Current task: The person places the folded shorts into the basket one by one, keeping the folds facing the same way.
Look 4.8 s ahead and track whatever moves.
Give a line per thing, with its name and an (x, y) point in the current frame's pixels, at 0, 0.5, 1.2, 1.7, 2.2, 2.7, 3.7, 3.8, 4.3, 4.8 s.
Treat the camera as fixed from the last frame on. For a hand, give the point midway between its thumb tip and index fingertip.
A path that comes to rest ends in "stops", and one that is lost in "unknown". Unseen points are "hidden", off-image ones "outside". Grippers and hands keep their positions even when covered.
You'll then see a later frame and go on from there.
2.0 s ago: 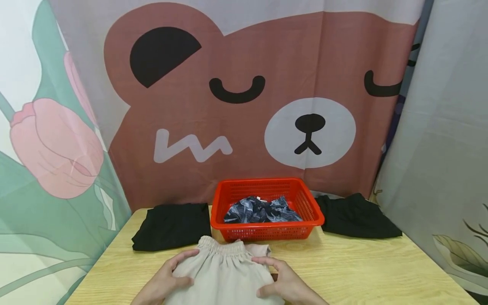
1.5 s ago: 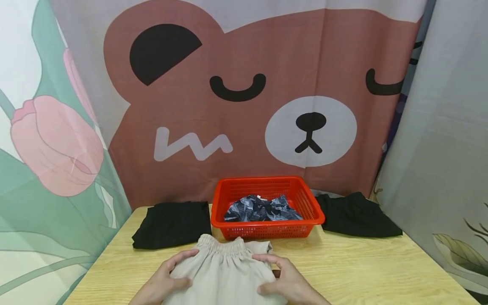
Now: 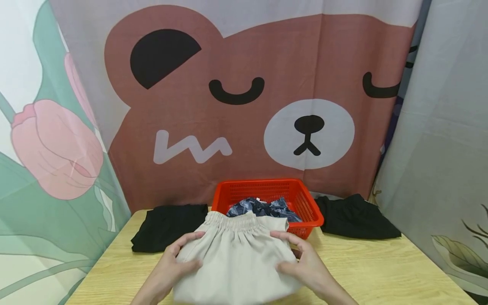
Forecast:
folded beige shorts: (238, 258) (247, 248) (255, 228) (257, 220) (258, 214) (258, 207) (259, 199) stops
left hand: (205, 250) (215, 237) (224, 219) (227, 211) (228, 206) (229, 200) (233, 193) stops
right hand: (275, 250) (283, 238) (291, 221) (293, 213) (290, 206) (290, 198) (290, 191) stops

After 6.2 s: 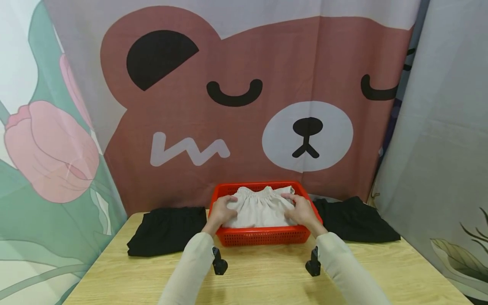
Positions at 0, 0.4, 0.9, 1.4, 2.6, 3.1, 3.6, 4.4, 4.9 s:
left hand: (239, 207) (239, 211) (239, 213) (239, 215) (234, 210) (230, 208) (223, 203) (199, 205) (185, 217)
right hand: (286, 204) (287, 207) (288, 208) (288, 210) (288, 204) (283, 200) (280, 197) (266, 192) (253, 194)

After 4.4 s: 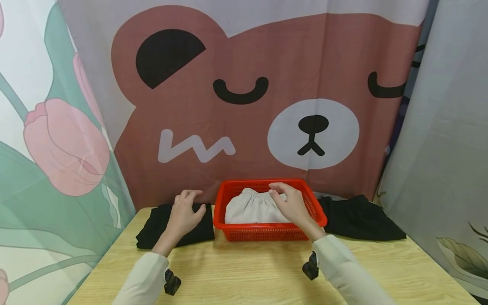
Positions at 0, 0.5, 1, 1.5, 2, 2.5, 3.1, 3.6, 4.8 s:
left hand: (205, 200) (192, 212) (191, 223) (192, 232) (193, 234) (193, 237) (194, 237) (191, 237) (193, 243)
right hand: (271, 189) (258, 191) (243, 197) (230, 202) (222, 207) (217, 212) (216, 217) stops

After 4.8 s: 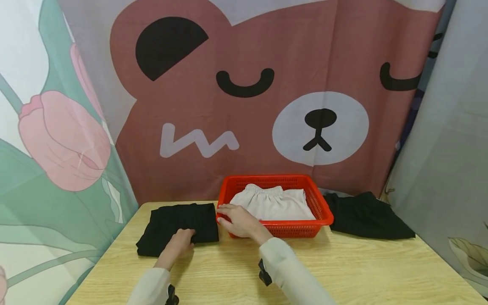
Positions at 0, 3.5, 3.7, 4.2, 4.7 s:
folded black shorts: (180, 227) (189, 275) stops
left hand: (195, 240) (205, 302) (204, 295) (200, 265) (180, 254)
right hand: (219, 215) (218, 218) (220, 216) (228, 220) (235, 232)

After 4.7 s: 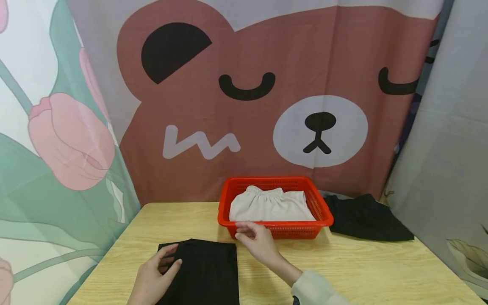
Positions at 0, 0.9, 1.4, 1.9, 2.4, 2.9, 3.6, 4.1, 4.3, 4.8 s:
folded black shorts: (191, 275) (191, 275) (191, 275) (194, 275) (201, 276) (205, 276) (207, 276) (210, 273) (211, 271) (218, 267)
left hand: (182, 253) (164, 260) (164, 263) (169, 263) (177, 262) (179, 267) (179, 271) (178, 269) (179, 266) (184, 258)
right hand: (236, 231) (237, 259) (235, 264) (234, 261) (231, 264) (229, 268) (232, 270) (235, 268) (237, 265) (245, 255)

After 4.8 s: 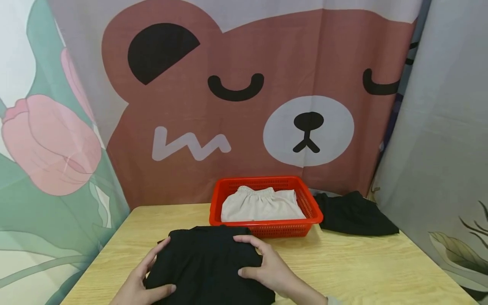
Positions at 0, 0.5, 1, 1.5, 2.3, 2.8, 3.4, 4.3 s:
folded black shorts: (210, 268) (225, 258) (241, 248) (252, 234) (259, 219) (262, 212) (262, 204) (258, 193)
left hand: (175, 261) (191, 247) (209, 233) (223, 222) (230, 205) (233, 199) (236, 192) (234, 184)
right hand: (237, 255) (253, 242) (268, 230) (281, 221) (287, 209) (288, 205) (288, 195) (284, 183)

